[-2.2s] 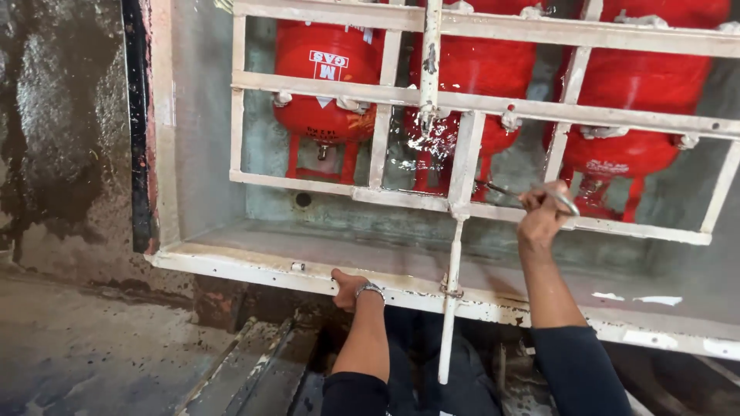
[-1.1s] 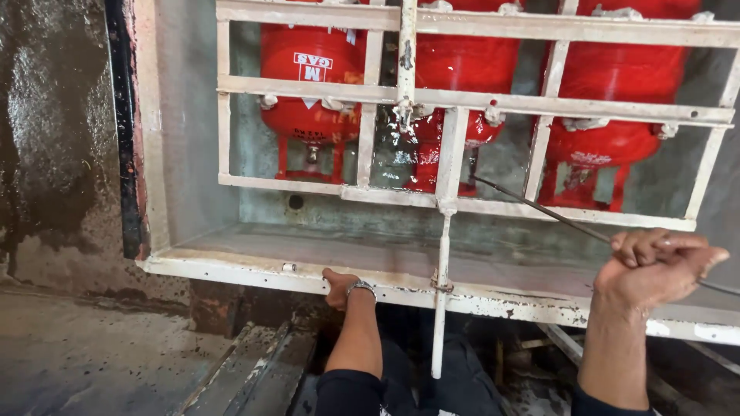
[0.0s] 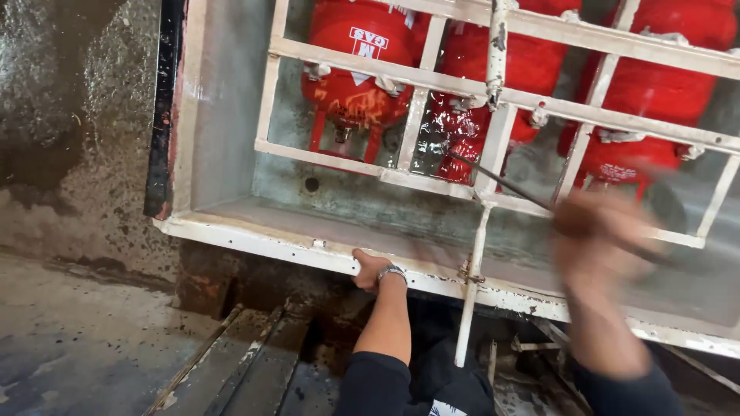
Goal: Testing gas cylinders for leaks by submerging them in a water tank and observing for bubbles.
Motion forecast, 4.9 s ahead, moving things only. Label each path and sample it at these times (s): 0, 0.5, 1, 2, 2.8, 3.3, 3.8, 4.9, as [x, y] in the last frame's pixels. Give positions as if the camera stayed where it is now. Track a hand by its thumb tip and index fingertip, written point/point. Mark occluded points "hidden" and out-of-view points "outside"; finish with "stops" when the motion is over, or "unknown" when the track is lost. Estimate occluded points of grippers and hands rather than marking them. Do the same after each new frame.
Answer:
hooked metal rod: [553, 211] [432, 198] [394, 185] [462, 234] [701, 359] outside outside outside
red gas cylinder: [497, 76] [494, 73] [497, 67] [503, 73] [505, 59] stops
large red gas cylinder: [653, 86] [653, 86] [653, 86] [653, 86] [653, 86] [654, 119] [631, 115] [624, 110]
left hand: [354, 249]/[375, 265] [353, 250]/[369, 272] [353, 250]/[369, 270] [350, 252]/[370, 275] [346, 242]/[355, 264] [393, 256]/[399, 278] [395, 264]/[401, 284] [399, 264]/[409, 287]
right hand: [567, 210]/[554, 214] [439, 180]/[445, 187] [365, 179]/[377, 193] [423, 236]/[447, 249] outside outside outside outside

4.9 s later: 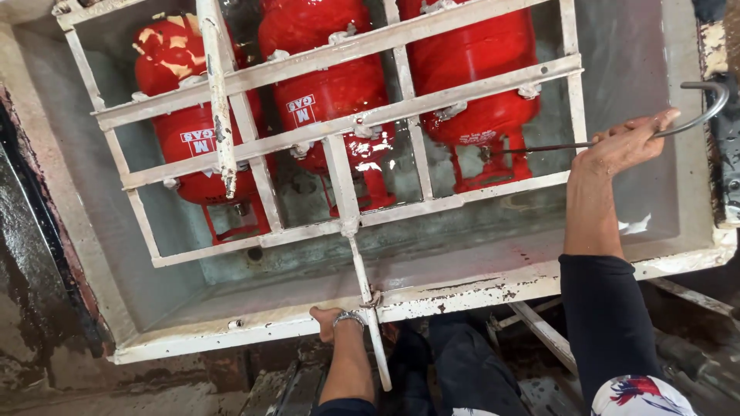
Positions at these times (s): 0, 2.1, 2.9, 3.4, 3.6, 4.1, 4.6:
hooked metal rod: [599, 143] hidden [388, 193] [615, 182] [623, 166] [639, 134] [642, 142]

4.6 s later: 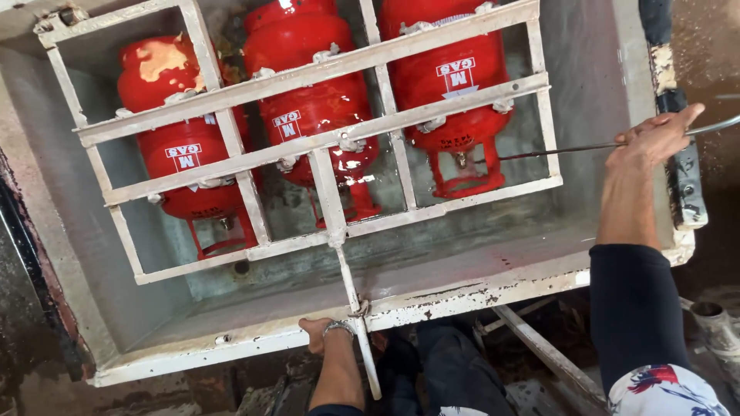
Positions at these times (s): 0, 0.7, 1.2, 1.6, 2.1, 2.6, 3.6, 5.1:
hooked metal rod: [615, 144] [437, 182] [614, 145] [559, 145] [391, 208] [512, 177] [424, 206] hidden
large red gas cylinder: [446, 69] [448, 62] [439, 64] [441, 54] [444, 59] [444, 62] [441, 60] [446, 57]
right hand: [709, 110]/[665, 129] [399, 175]/[411, 184] [735, 110]/[708, 122] [597, 109]/[573, 128] [363, 208]/[374, 211] [530, 156]/[529, 162] [413, 200]/[414, 199] unknown

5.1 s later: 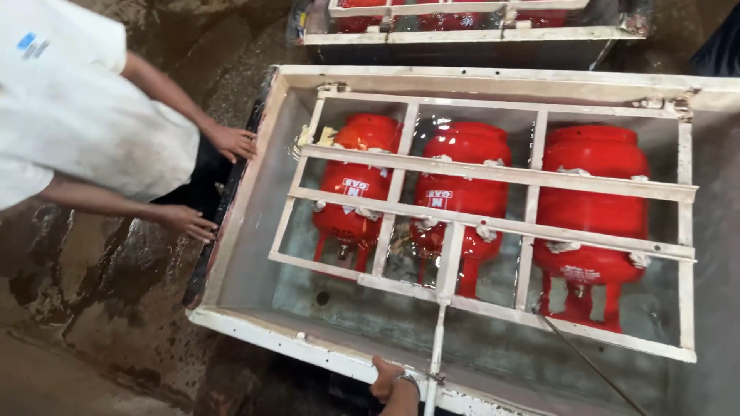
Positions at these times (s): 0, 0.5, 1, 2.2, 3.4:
white metal cage lid with handle: [465, 206] [465, 206] [465, 206] [465, 206] [437, 197]
left hand: [373, 358]/[388, 383] [370, 341]/[381, 360] [300, 379]/[298, 389] [273, 326]/[285, 336] [280, 316]/[299, 335]

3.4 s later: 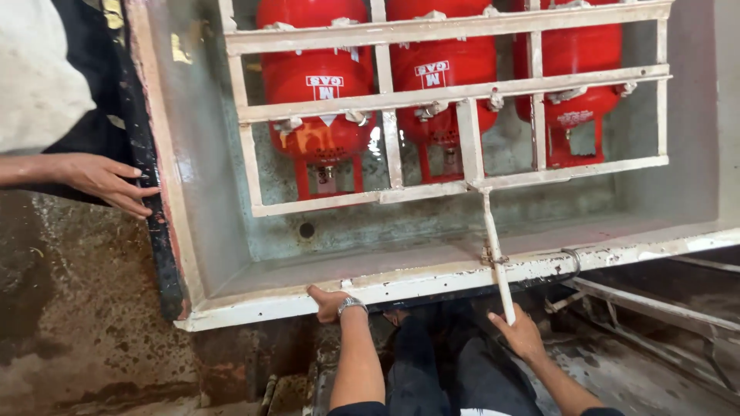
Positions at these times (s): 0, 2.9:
white metal cage lid with handle: [465, 88] outside
left hand: [308, 283]/[336, 293] outside/[451, 381]
right hand: [491, 315]/[504, 315] [561, 349]/[551, 333]

